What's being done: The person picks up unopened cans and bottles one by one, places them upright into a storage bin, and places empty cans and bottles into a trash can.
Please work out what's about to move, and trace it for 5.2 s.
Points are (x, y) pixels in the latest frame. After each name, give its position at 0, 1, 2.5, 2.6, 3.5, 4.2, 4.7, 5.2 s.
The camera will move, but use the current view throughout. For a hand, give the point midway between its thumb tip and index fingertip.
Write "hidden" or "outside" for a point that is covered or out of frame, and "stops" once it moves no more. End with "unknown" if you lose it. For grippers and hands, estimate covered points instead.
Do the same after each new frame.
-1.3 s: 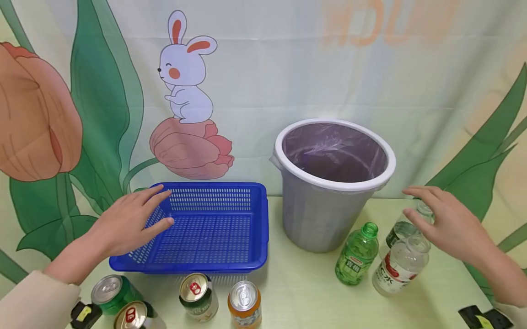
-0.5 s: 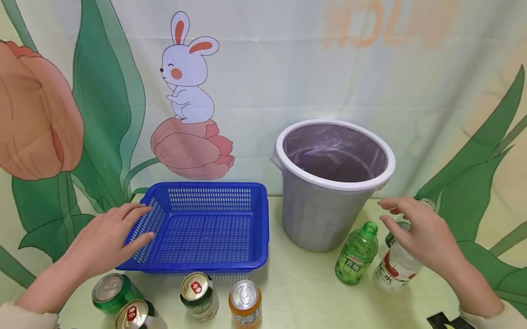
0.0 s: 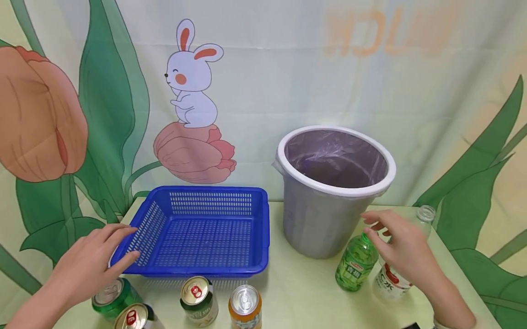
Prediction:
left hand: (149, 234) (127, 269) (128, 279) (128, 278) (136, 278) stops
right hand: (347, 217) (306, 224) (271, 226) (267, 225) (260, 220) (259, 221) stops

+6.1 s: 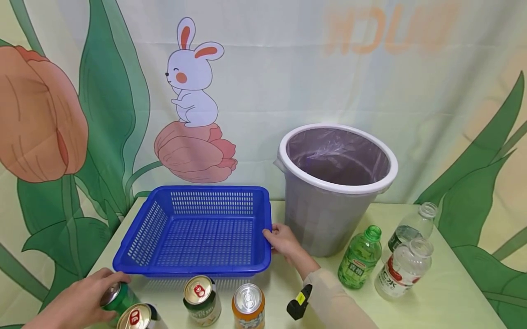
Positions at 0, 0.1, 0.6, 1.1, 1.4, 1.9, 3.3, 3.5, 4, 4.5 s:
green soda can: (120, 299) (119, 299) (117, 299) (111, 296) (112, 292) (118, 281) (154, 239) (158, 237) (166, 236) (172, 234)
left hand: (135, 284) (133, 284) (131, 284) (126, 280) (125, 277) (132, 269) (165, 228) (170, 227) (178, 225) (183, 223)

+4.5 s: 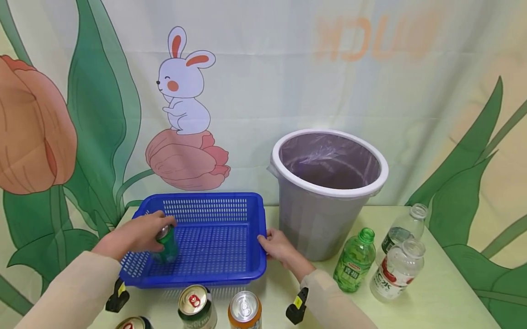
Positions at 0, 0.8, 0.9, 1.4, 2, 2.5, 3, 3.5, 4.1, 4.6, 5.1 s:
green soda can: (165, 243) (166, 241) (166, 240) (166, 237) (164, 236) (165, 229) (167, 224) stops
left hand: (176, 232) (176, 229) (175, 229) (175, 224) (172, 221) (173, 216) (175, 210) (177, 206) (178, 204) (179, 204) (176, 199)

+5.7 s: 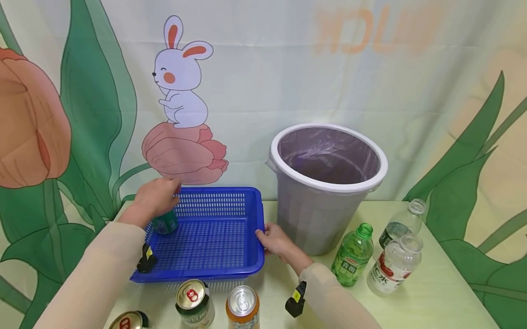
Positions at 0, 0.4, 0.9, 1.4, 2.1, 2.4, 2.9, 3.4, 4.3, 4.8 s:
left hand: (182, 193) (186, 196) (191, 206) (187, 216) (170, 240) (167, 253) (164, 278) (158, 300) (157, 310) unknown

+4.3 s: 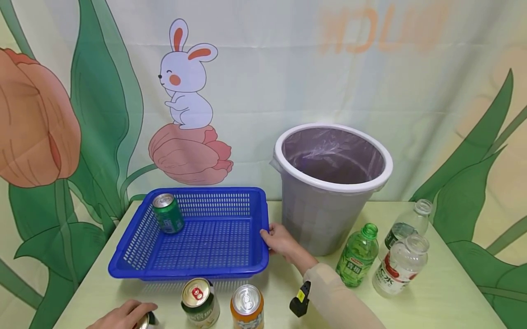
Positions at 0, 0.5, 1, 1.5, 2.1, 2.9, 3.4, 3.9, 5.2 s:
green and white can with gold top: (144, 322) (144, 321) (145, 320) (147, 316) (147, 309) (146, 294) (147, 275) (149, 255) (154, 232)

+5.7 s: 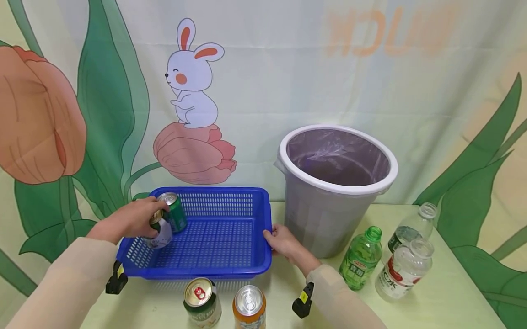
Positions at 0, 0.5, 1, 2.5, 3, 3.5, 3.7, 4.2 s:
left hand: (170, 216) (173, 215) (177, 216) (177, 218) (178, 216) (177, 209) (179, 208) (189, 212)

